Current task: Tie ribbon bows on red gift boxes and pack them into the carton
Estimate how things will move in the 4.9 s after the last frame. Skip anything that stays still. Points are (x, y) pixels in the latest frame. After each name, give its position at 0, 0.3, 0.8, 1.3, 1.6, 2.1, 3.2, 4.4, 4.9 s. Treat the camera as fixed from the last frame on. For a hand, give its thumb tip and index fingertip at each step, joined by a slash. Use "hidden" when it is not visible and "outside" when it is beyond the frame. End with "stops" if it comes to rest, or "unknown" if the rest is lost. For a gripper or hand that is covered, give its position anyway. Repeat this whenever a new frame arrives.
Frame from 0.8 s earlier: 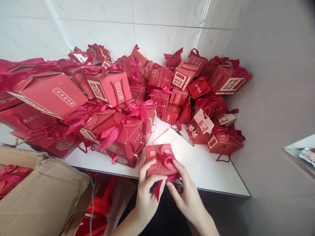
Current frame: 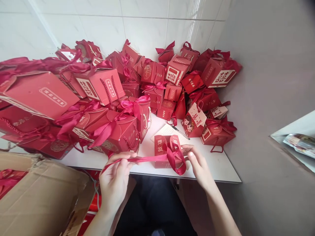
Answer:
small red gift box with ribbon: (167, 151) (168, 152) (170, 154) (172, 161) (173, 166) (171, 167) (162, 180) stops
left hand: (127, 158)/(129, 158) (122, 160)/(125, 160) (106, 152)/(108, 153) (138, 125)/(142, 126) (173, 105)/(178, 107) (167, 100)/(172, 98) (151, 97)/(152, 102) (156, 103)/(157, 111) (164, 97)/(160, 105)
right hand: (187, 151)/(181, 149) (180, 161)/(182, 155) (215, 151)/(211, 151) (206, 101)/(201, 102) (193, 71)/(186, 73) (172, 112)/(173, 122) (184, 95)/(180, 108) (192, 96)/(186, 107) (180, 102)/(175, 107)

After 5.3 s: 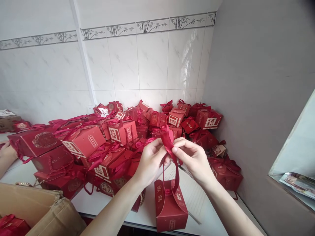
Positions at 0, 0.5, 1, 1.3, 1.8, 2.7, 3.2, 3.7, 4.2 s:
left hand: (172, 143)/(170, 147) (171, 146)/(172, 154) (165, 139)/(172, 145) (164, 138)/(171, 143) (171, 141)/(177, 151) (164, 150)/(173, 148) (128, 184)/(133, 173) (126, 197)/(131, 193) (122, 198)/(128, 215)
right hand: (173, 148)/(172, 153) (167, 151)/(173, 149) (171, 153)/(171, 154) (172, 163)/(165, 162) (170, 161)/(171, 155) (177, 148)/(173, 147) (206, 165)/(207, 163) (214, 175)/(216, 176) (214, 179)/(217, 181)

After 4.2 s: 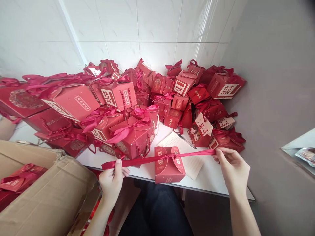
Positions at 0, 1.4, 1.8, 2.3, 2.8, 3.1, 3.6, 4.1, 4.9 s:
small red gift box with ribbon: (169, 165) (167, 167) (168, 171) stops
left hand: (121, 160)/(127, 173) (153, 117)/(149, 122) (172, 107)/(168, 113) (181, 108)/(173, 114) (170, 153)/(166, 156) (169, 156)/(166, 159) (166, 156)/(167, 157) (165, 158)/(162, 163) (168, 161)/(165, 164)
right hand: (215, 149)/(217, 150) (193, 112)/(201, 97) (179, 103)/(181, 94) (180, 102)/(176, 100) (188, 101)/(187, 106) (188, 100)/(189, 106) (188, 96)/(187, 102) (183, 100)/(182, 104) (122, 128)/(122, 128)

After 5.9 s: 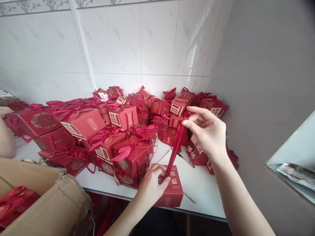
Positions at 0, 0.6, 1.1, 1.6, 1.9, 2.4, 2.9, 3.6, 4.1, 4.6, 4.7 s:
small red gift box with ribbon: (169, 187) (170, 186) (170, 184) (169, 184) (172, 185) (175, 189) (174, 189) (171, 190) (171, 192) (171, 186) (170, 187)
left hand: (166, 177)/(164, 181) (166, 176)/(164, 179) (166, 170)/(163, 174) (155, 169)/(156, 168) (145, 181)/(151, 180) (133, 218)/(124, 233) (164, 195)/(159, 202) (154, 186)/(150, 195) (153, 185)/(147, 196) (155, 182)/(151, 192) (155, 182)/(152, 191)
right hand: (181, 121)/(185, 110) (180, 122)/(182, 123) (182, 123)/(179, 120) (238, 152)/(238, 150) (240, 175)/(241, 176) (221, 178)/(224, 178) (182, 183)/(191, 194) (183, 184)/(189, 196) (184, 185)/(192, 197) (180, 180)/(176, 182) (175, 179)/(170, 180)

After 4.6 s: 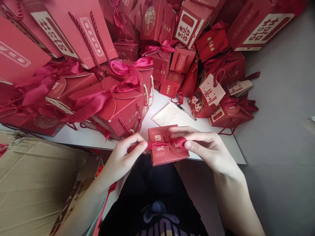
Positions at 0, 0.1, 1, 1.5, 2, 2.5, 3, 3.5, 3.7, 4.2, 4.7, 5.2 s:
small red gift box with ribbon: (168, 145) (167, 146) (166, 148) (166, 148) (168, 152) (167, 149) (168, 151) (170, 154) (169, 153) (167, 150) stops
left hand: (147, 143)/(144, 152) (148, 143)/(144, 153) (148, 142)/(144, 147) (134, 144)/(139, 148) (163, 135)/(166, 137) (141, 147)/(145, 152) (165, 136)/(170, 142) (177, 138)/(185, 140) (173, 136)/(181, 139) (169, 124)/(171, 124) (161, 141)/(164, 144) (169, 142)/(170, 143)
right hand: (183, 143)/(178, 145) (176, 142)/(169, 142) (169, 139)/(167, 139) (170, 140)/(168, 139) (170, 138)/(168, 136) (170, 137)/(168, 137) (167, 142)/(164, 142) (169, 138)/(168, 139) (167, 139)/(165, 138) (169, 143)/(168, 143) (170, 140)/(172, 140) (171, 139)/(173, 140)

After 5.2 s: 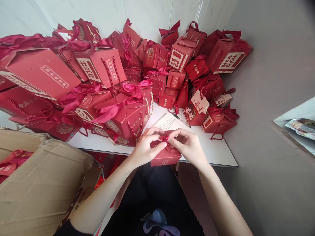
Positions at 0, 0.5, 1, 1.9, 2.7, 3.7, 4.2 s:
left hand: (166, 142)/(167, 143) (161, 134)/(161, 146) (159, 133)/(158, 147) (154, 142)/(156, 144) (151, 143)/(154, 148) (151, 139)/(144, 150) (149, 140)/(143, 150)
right hand: (167, 139)/(168, 140) (169, 140)/(167, 138) (171, 143)/(168, 145) (181, 144)/(177, 146) (183, 143)/(181, 147) (172, 144)/(177, 151) (176, 146)/(181, 151)

